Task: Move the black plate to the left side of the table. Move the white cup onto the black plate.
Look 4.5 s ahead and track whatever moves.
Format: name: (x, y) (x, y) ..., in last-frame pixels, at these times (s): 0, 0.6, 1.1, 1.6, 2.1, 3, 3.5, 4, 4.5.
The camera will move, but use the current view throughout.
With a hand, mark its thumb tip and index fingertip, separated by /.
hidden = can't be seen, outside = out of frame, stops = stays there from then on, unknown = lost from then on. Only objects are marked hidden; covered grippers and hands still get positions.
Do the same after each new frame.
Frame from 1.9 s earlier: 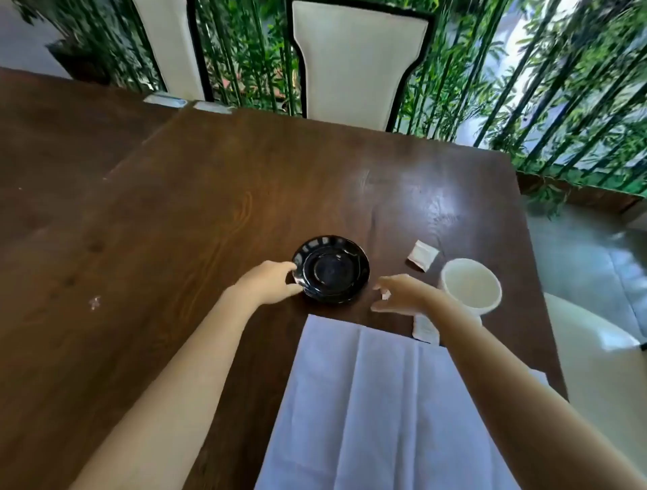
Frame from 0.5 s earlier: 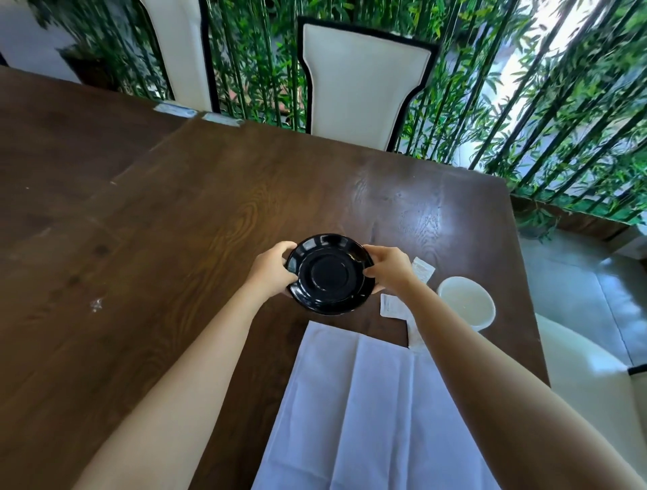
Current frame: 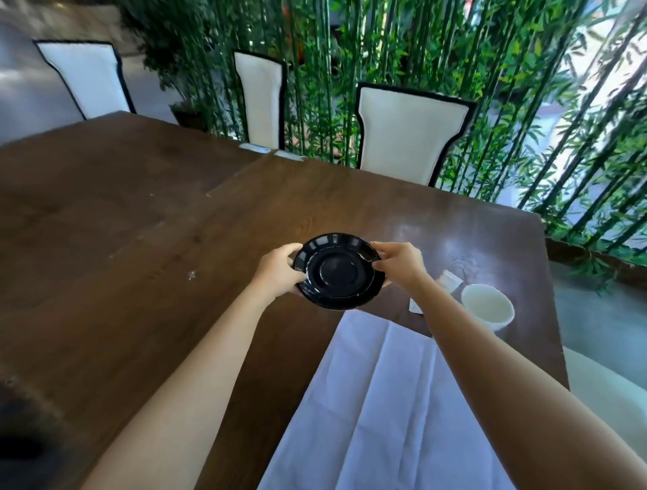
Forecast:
black plate: (339, 271) (220, 396) (221, 398) (220, 392) (222, 411) stops
left hand: (302, 279)/(303, 245) (182, 416)/(173, 371) (188, 418)/(180, 383) (192, 411)/(183, 378) (219, 375)/(214, 352) (432, 376)/(423, 345) (449, 320)/(446, 292) (465, 325)/(481, 289) (476, 327)/(476, 290)
right hand: (380, 269)/(365, 248) (271, 364)/(252, 344) (270, 367)/(253, 352) (268, 362)/(252, 347) (305, 365)/(301, 350) (534, 407)/(526, 396) (505, 359)/(523, 341) (477, 335)/(499, 299) (490, 330)/(507, 306)

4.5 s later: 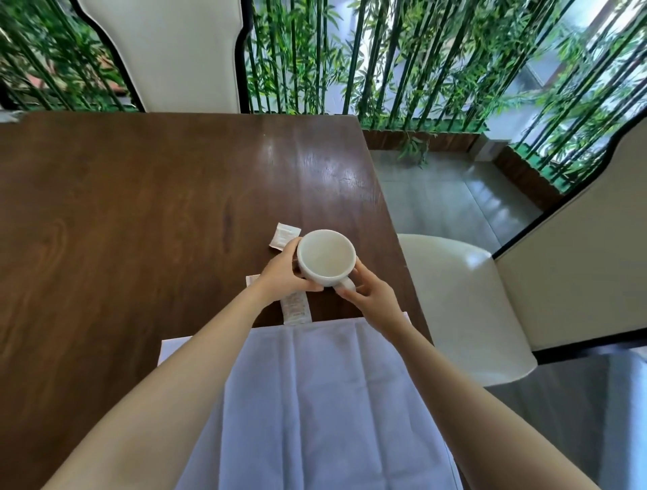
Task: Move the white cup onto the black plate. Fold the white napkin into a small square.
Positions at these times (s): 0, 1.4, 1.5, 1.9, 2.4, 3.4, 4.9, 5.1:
white cup: (327, 258) outside outside outside outside outside outside outside
left hand: (323, 288)/(313, 241) outside outside outside outside outside outside outside
right hand: (337, 287)/(346, 249) outside outside outside outside outside outside/(326, 481) outside/(381, 473)

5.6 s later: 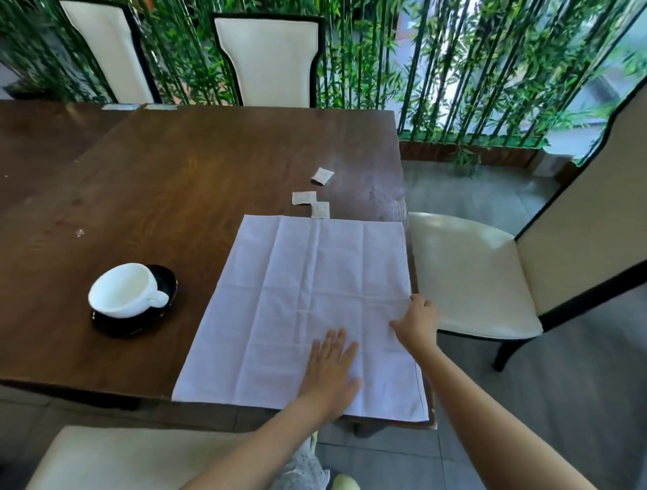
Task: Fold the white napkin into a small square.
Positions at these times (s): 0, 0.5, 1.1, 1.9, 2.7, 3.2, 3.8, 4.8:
white cloth napkin: (308, 308) (303, 307) (278, 308) (256, 311) (263, 310) (266, 325) (296, 317) (311, 314)
left hand: (358, 373)/(353, 335) (399, 339)/(372, 316) (286, 308)/(278, 303) (197, 353)/(202, 351) (190, 337)/(195, 338) (187, 321)/(193, 325) (232, 288)/(236, 294) (262, 293)/(258, 270)
right hand: (396, 321)/(412, 301) (372, 277)/(377, 285) (275, 265)/(289, 276) (234, 282)/(236, 274) (266, 229)/(268, 216) (303, 257)/(308, 248) (376, 273)/(382, 270) (414, 295)/(417, 290)

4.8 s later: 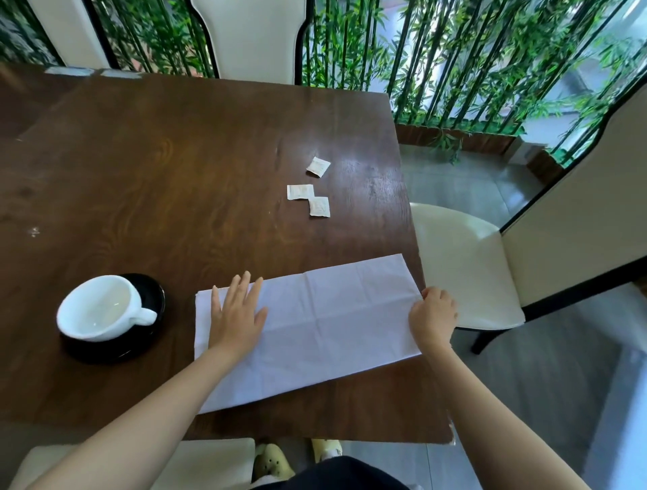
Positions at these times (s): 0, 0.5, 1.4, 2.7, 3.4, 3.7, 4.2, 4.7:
white cloth napkin: (315, 323) (321, 321) (318, 324) (314, 322) (313, 327) (294, 315) (306, 289) (300, 276)
left hand: (264, 304)/(257, 277) (244, 321)/(233, 292) (244, 323)/(223, 296) (300, 362)/(287, 328) (293, 396)/(283, 351) (248, 398)/(257, 372) (205, 301)/(210, 306) (193, 263)/(196, 266)
right hand: (424, 302)/(426, 296) (271, 320)/(277, 290) (382, 305)/(388, 280) (433, 337)/(438, 323) (418, 302)/(404, 292) (413, 273)/(401, 261) (422, 231)/(425, 247) (410, 213)/(403, 218)

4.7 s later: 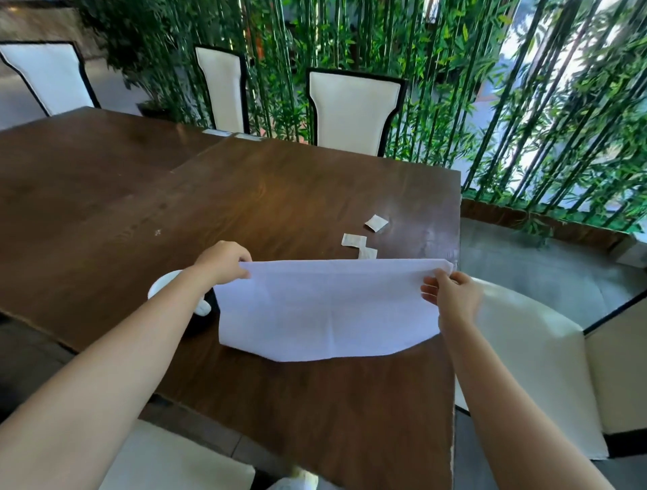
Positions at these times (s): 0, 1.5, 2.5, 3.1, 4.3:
white cloth napkin: (330, 308) (342, 302) (342, 305) (342, 305) (338, 300)
left hand: (247, 272)/(248, 275) (254, 315)/(259, 313) (293, 296)/(278, 277) (287, 295)/(269, 277) (288, 302)/(280, 281)
right hand: (441, 272)/(434, 276) (433, 311)/(438, 299) (372, 297)/(376, 281) (396, 299)/(404, 279) (424, 285)/(422, 290)

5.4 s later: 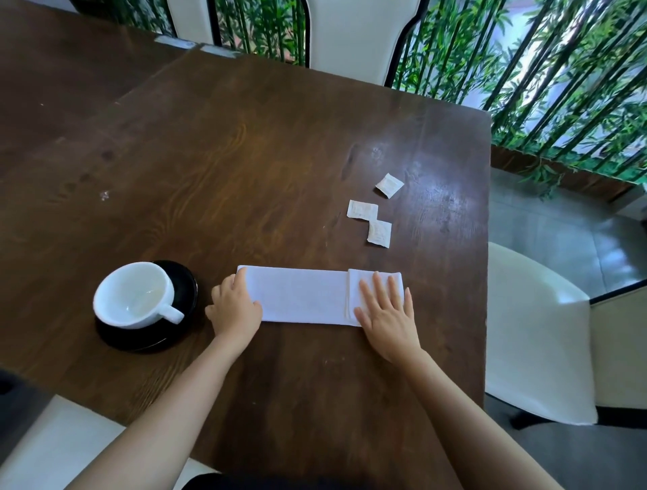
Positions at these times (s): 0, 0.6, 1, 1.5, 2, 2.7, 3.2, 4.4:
white cloth napkin: (323, 296) (327, 297) (347, 296) (347, 297) (345, 298) (346, 298) (358, 293) (361, 295)
left hand: (249, 301)/(240, 269) (259, 278)/(248, 257) (334, 291)/(338, 271) (334, 321)/(340, 307) (334, 338)/(337, 311) (307, 300)/(295, 290) (332, 277)/(328, 263) (363, 327)/(366, 319)
right hand: (358, 306)/(364, 278) (355, 307)/(362, 277) (355, 309)/(362, 277) (355, 309)/(362, 277) (356, 309)/(361, 278) (349, 319)/(343, 291) (370, 279)/(356, 273) (394, 301)/(394, 304)

